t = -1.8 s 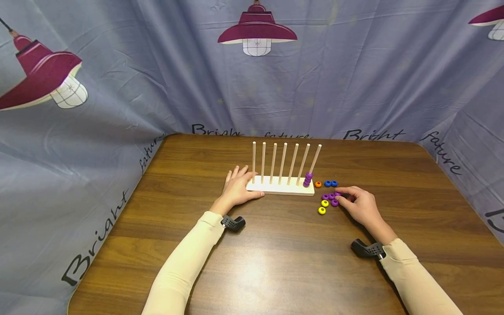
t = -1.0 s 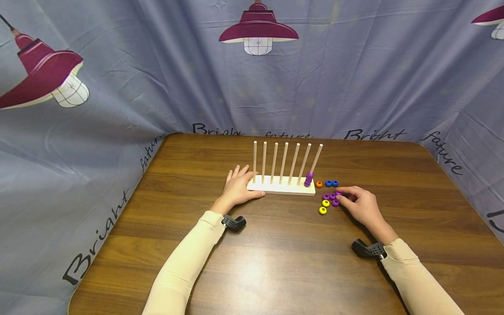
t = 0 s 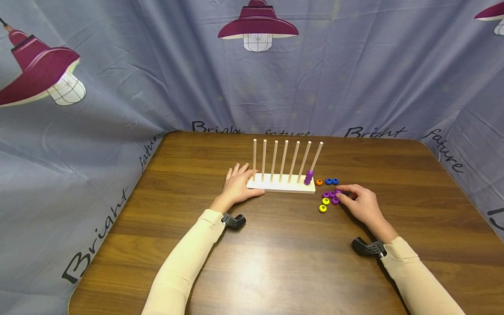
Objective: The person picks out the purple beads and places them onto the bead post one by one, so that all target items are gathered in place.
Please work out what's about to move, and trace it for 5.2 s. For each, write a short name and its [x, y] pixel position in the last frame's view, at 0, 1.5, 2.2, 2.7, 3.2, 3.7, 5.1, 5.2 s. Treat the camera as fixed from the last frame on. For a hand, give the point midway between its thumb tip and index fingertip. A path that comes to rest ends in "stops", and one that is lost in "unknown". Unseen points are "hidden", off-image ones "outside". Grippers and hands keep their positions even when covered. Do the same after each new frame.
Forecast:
purple bead: [338, 192] [338, 192] [338, 192] [339, 190] [344, 175] [337, 151] [324, 141] [324, 142]
right hand: [343, 192] [343, 192] [343, 192] [344, 190] [348, 174] [342, 152] [327, 142] [326, 142]

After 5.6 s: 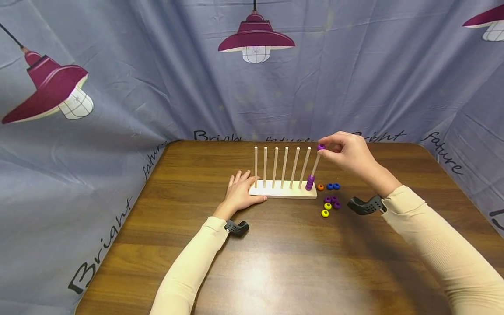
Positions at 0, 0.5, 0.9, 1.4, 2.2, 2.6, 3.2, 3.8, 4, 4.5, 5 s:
purple bead: [321, 147] [320, 151] [312, 175] stops
right hand: [324, 148] [325, 153] [327, 157] [334, 162] [341, 176] [346, 188] [352, 204] stops

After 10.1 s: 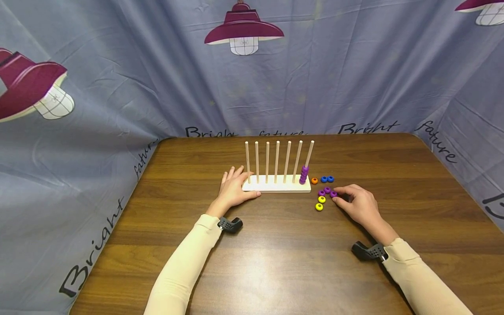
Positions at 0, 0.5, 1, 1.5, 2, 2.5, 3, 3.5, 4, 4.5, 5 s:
purple bead: [333, 194] [333, 194] [334, 195] [335, 195] [335, 194] [334, 193] [331, 183] [331, 168] [329, 152] [322, 143] [316, 140]
right hand: [340, 195] [339, 195] [339, 196] [339, 196] [340, 195] [339, 194] [335, 183] [335, 169] [332, 153] [326, 145] [318, 141]

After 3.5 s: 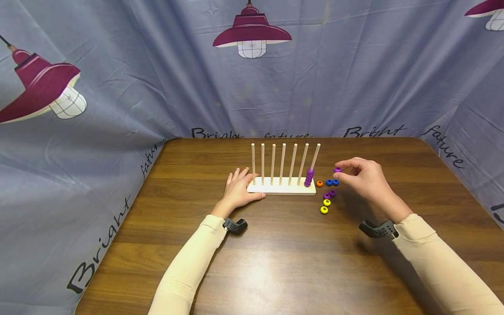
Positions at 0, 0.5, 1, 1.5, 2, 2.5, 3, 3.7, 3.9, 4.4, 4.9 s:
purple bead: [337, 171] [335, 155] [328, 146] [322, 142] [319, 144] [318, 148] [312, 168] stops
right hand: [341, 172] [338, 156] [332, 148] [324, 144] [323, 144] [323, 149] [324, 149] [328, 150] [330, 151] [334, 155] [336, 165]

